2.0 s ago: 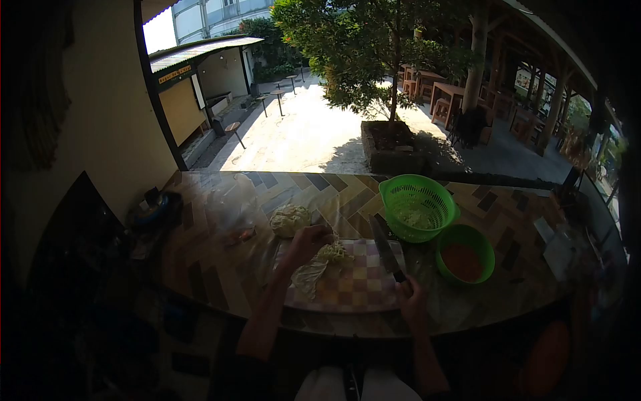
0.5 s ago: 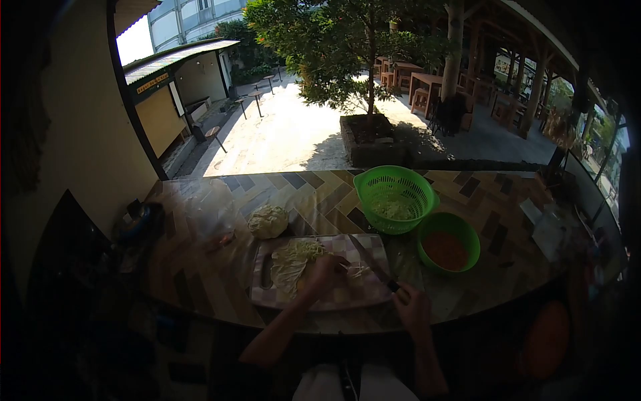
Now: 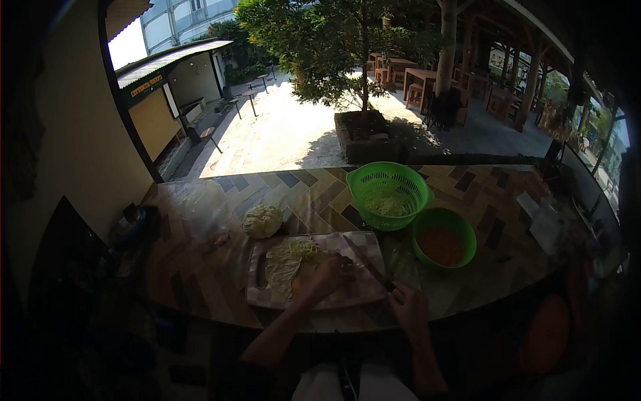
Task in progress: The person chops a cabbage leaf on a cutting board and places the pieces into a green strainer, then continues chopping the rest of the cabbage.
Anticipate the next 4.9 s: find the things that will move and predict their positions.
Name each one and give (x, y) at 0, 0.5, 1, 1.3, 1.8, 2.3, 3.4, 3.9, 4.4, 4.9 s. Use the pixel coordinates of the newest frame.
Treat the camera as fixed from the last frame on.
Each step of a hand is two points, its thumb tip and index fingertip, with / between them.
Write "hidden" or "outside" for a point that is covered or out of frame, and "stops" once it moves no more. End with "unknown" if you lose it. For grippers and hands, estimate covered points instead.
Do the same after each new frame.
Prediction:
black-handled kitchen knife: (370, 266) (376, 264) (375, 266) (372, 266) (371, 268) (375, 268) (386, 268) (377, 269) (382, 265) (380, 273)
right hand: (390, 295)/(396, 284) (395, 293)/(401, 282) (393, 295)/(399, 284) (391, 296)/(396, 284) (392, 298)/(397, 287) (393, 300)/(399, 289) (408, 298)/(412, 287) (401, 299)/(405, 286) (401, 298)/(408, 287) (399, 304)/(404, 293)

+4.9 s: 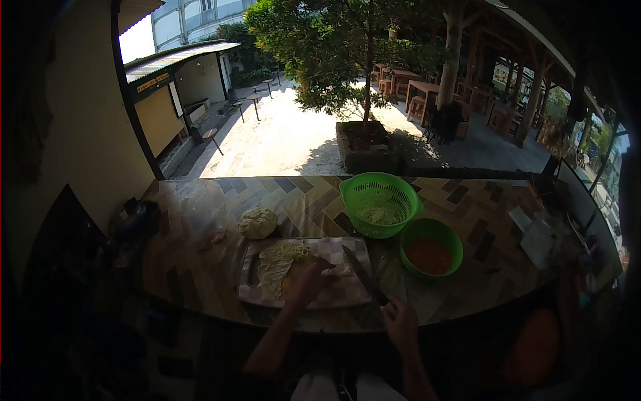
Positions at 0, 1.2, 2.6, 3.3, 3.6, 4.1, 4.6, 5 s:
black-handled kitchen knife: (366, 278) (356, 283) (348, 275) (342, 265) (344, 274) (344, 274) (343, 274) (340, 267)
left hand: (332, 276)/(333, 267) (342, 274)/(345, 273) (342, 275)/(343, 275) (341, 278)/(342, 277) (340, 278)/(340, 275) (337, 277)/(337, 275) stops
right hand: (383, 308)/(389, 298) (361, 306)/(367, 307) (352, 298)/(359, 297) (347, 289)/(354, 287) (349, 298)/(357, 297) (350, 299)/(356, 296) (348, 299)/(355, 296) (344, 292)/(352, 289)

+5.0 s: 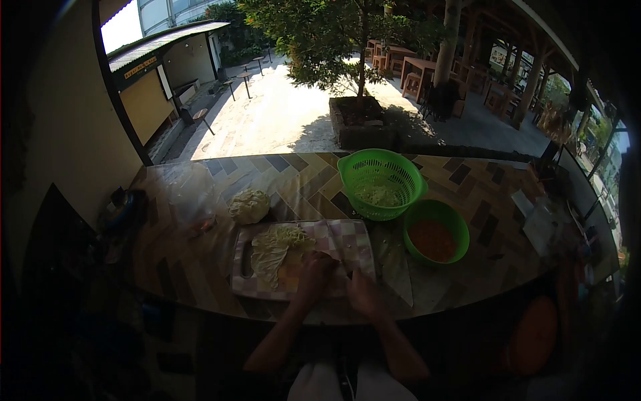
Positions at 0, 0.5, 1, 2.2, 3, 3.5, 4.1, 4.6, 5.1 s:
black-handled kitchen knife: (340, 254) (337, 253) (337, 259) (348, 258) (352, 280) (348, 262) (345, 268) (346, 268) (343, 262)
right hand: (344, 281)/(353, 277) (342, 281)/(351, 278) (343, 283)/(353, 280) (361, 285)/(363, 273) (363, 320)/(365, 295) (361, 294)/(362, 272) (358, 304)/(357, 278) (355, 298)/(358, 277) (355, 292)/(356, 270)

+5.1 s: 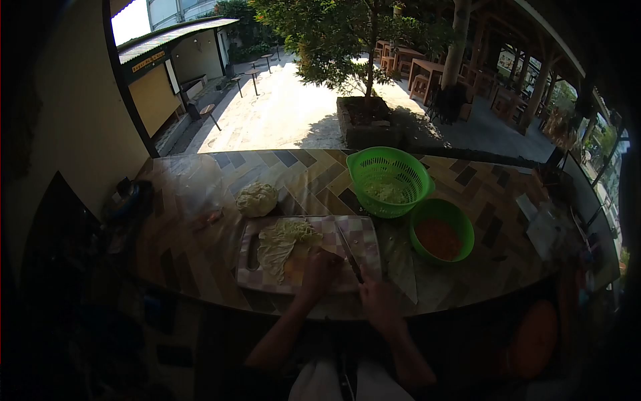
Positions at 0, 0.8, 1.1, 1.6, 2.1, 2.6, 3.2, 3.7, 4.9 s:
right hand: (361, 287)/(363, 265) (351, 296)/(354, 272) (353, 294)/(358, 273) (354, 295)/(357, 275) (354, 295)/(355, 275) (355, 293)/(357, 272) (353, 298)/(358, 275) (355, 297)/(359, 276) (350, 295)/(353, 276)

